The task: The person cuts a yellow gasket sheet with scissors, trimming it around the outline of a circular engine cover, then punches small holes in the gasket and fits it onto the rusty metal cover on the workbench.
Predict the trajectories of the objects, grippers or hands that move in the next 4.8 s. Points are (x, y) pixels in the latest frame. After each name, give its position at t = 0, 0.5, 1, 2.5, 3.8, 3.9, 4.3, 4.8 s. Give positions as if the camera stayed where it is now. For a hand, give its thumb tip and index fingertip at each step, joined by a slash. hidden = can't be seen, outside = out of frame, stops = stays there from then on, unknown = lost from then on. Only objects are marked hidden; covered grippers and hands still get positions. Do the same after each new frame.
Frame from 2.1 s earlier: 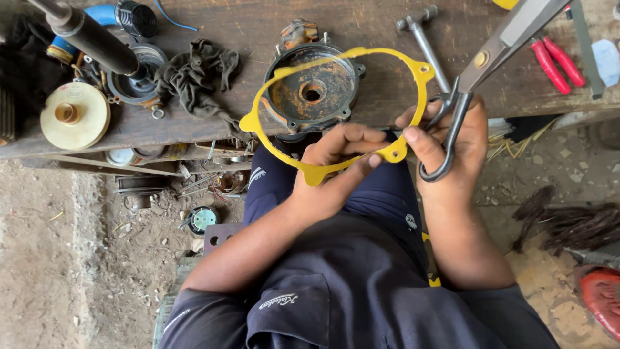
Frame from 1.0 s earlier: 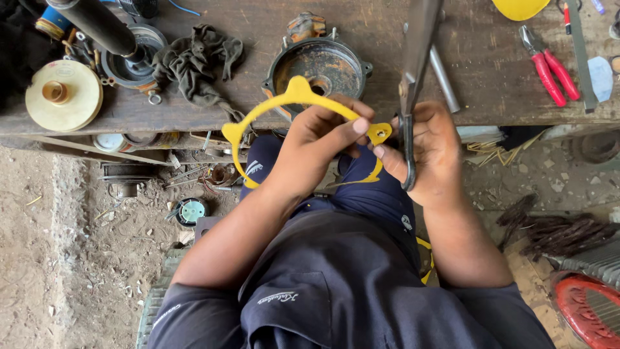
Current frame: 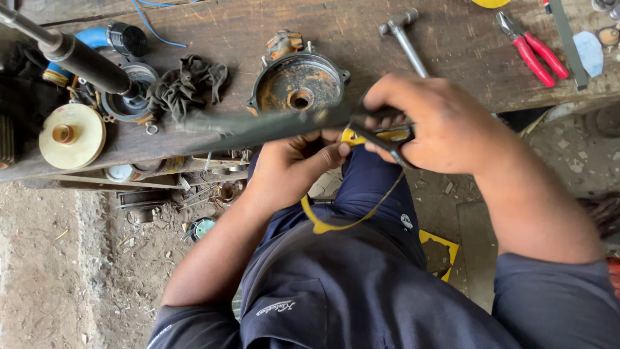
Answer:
yellow ring gasket: (354, 173) (343, 110) (357, 115) (339, 150) (352, 123) (349, 125) (348, 130) (345, 137)
large black-handled scissors: (325, 118) (403, 153) (404, 155) (325, 93) (393, 140) (392, 141) (394, 141) (397, 144)
left hand: (344, 151)/(349, 142) (318, 130)/(316, 118) (309, 128)/(309, 115) (328, 138)/(326, 132) (323, 136)/(325, 129) (322, 138)/(325, 129) (323, 140)/(326, 134) (319, 145)/(326, 143)
right hand: (377, 144)/(382, 104) (393, 181)/(428, 172) (398, 174)/(433, 170) (363, 129)/(385, 97) (394, 154)/(424, 153) (393, 155)/(424, 153) (394, 158)/(422, 153) (403, 158)/(425, 153)

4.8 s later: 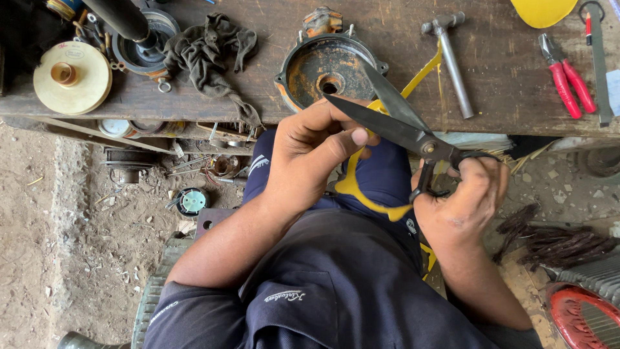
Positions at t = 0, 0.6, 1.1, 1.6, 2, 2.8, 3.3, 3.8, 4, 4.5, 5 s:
yellow ring gasket: (390, 131) (393, 129) (397, 128) (396, 127) (395, 130) (396, 144) (337, 170) (344, 161) (336, 155) (316, 126) (323, 120)
large black-handled scissors: (427, 147) (431, 145) (432, 149) (430, 149) (430, 148) (511, 135) (417, 73) (417, 75) (414, 72) (447, 63) (463, 56)
left hand: (361, 135)/(369, 133) (374, 138)/(371, 132) (374, 142)/(371, 137) (371, 139)/(370, 137) (372, 140)/(369, 139) (362, 122)/(371, 110) (368, 144)/(394, 69) (364, 146)/(398, 71) (366, 139)/(395, 60) (374, 139)/(369, 134) (375, 135)/(369, 135)
right hand: (428, 162)/(458, 161) (438, 162)/(459, 162) (439, 163)/(463, 164) (437, 163)/(461, 165) (438, 163)/(460, 165) (444, 171)/(495, 150) (399, 146)/(427, 106) (394, 155)/(416, 112) (386, 146)/(414, 109) (389, 139)/(418, 112) (407, 146)/(426, 101)

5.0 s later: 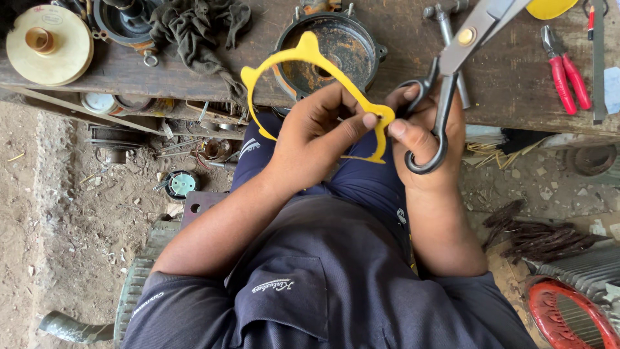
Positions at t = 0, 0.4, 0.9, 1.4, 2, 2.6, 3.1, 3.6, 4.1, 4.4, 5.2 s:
yellow ring gasket: (317, 102) (276, 63) (234, 41) (236, 42) (238, 41) (231, 48) (270, 59) (278, 57) (294, 51) (282, 52) (294, 66)
large black-handled scissors: (465, 39) (430, 121) (435, 126) (439, 126) (419, 129) (419, 125) (432, 127) (426, 121) (426, 120) (428, 122) (432, 125)
left hand: (370, 119)/(364, 119) (349, 96)/(343, 81) (336, 82)/(325, 38) (337, 83)/(326, 39) (339, 84)/(329, 40) (343, 87)/(336, 44) (354, 104)/(353, 57) (356, 106)/(356, 58) (359, 104)/(360, 58) (352, 110)/(352, 47) (359, 114)/(361, 49)
right hand: (402, 132)/(424, 86) (416, 147)/(461, 141) (427, 150)/(468, 152) (424, 154)/(467, 151) (399, 177)/(435, 156) (398, 168)/(437, 151) (419, 147)/(459, 149) (420, 146)/(456, 147) (417, 146)/(454, 146) (425, 143)/(460, 144) (435, 149)/(464, 152)

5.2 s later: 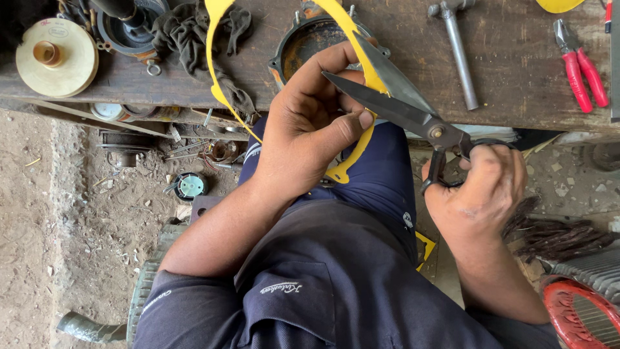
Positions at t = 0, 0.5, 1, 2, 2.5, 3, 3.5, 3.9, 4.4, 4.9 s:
yellow ring gasket: (293, 76) (293, 79) (282, 73) (296, 77) (299, 69) (297, 76) (315, 92) (310, 101) (324, 122) (329, 126)
large black-handled scissors: (436, 131) (437, 131) (438, 136) (444, 133) (479, 121) (427, 59) stops
left hand: (360, 122)/(361, 56) (363, 123)/(366, 54) (349, 129)/(351, 50) (352, 132)/(353, 4) (346, 106)/(346, 30) (352, 139)/(377, 93) (359, 100)/(344, 78) (359, 102)/(347, 96) (374, 151)/(374, 143) (377, 159)/(374, 153)
right hand: (441, 152)/(471, 156) (442, 151)/(473, 157) (444, 153)/(477, 157) (429, 158)/(471, 149) (454, 159)/(488, 152) (405, 92)/(448, 70) (381, 145)/(372, 121) (387, 139)/(385, 126) (404, 157)/(399, 145) (401, 169)/(403, 157)

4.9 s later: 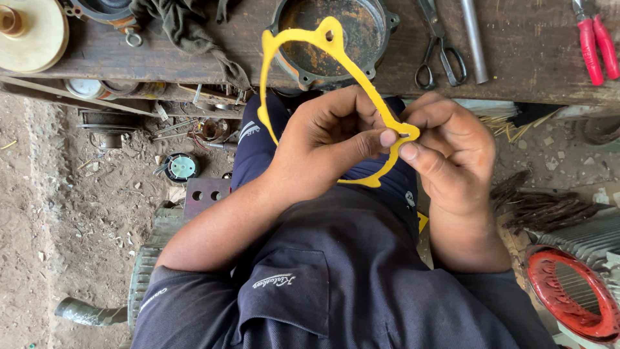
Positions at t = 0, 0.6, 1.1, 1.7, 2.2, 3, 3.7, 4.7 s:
yellow ring gasket: (334, 102) (343, 111) (398, 151) (394, 161) (391, 129) (387, 124) (387, 122) (342, 96)
left hand: (388, 138)/(385, 131) (381, 120)/(381, 115) (374, 151)/(374, 130) (375, 152)/(379, 140) (380, 134)/(380, 121) (377, 133)/(375, 122) (377, 129)/(372, 119) (281, 50)/(290, 54)
right hand: (411, 148)/(413, 135) (408, 132)/(409, 125) (405, 150)/(411, 136) (401, 143)/(409, 129) (387, 118)/(411, 109) (393, 118)/(410, 110) (390, 111)/(400, 100) (400, 80)/(399, 67)

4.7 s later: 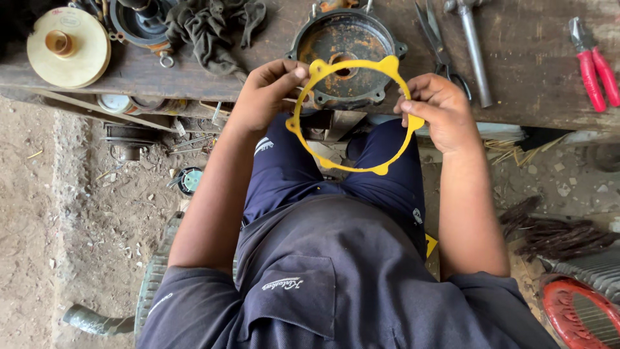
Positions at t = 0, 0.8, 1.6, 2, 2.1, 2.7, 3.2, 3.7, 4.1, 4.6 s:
yellow ring gasket: (354, 116) (353, 74) (349, 80) (350, 84) (351, 83) (353, 89) (353, 90) (353, 94) (354, 94) (350, 81)
left hand: (299, 74)/(307, 77) (309, 56)/(310, 52) (309, 49)/(301, 30) (319, 50)/(314, 26) (320, 49)/(314, 27) (321, 43)/(318, 27) (320, 43)/(322, 32) (321, 53)/(323, 36) (323, 55)/(323, 33) (320, 74)/(322, 36)
right hand: (408, 103)/(407, 91) (415, 70)/(416, 60) (399, 76)/(398, 55) (399, 78)/(397, 56) (398, 75)/(398, 56) (382, 42)/(378, 30) (384, 47)/(381, 34) (381, 52)/(380, 39) (384, 58)/(383, 43) (387, 63)/(382, 35)

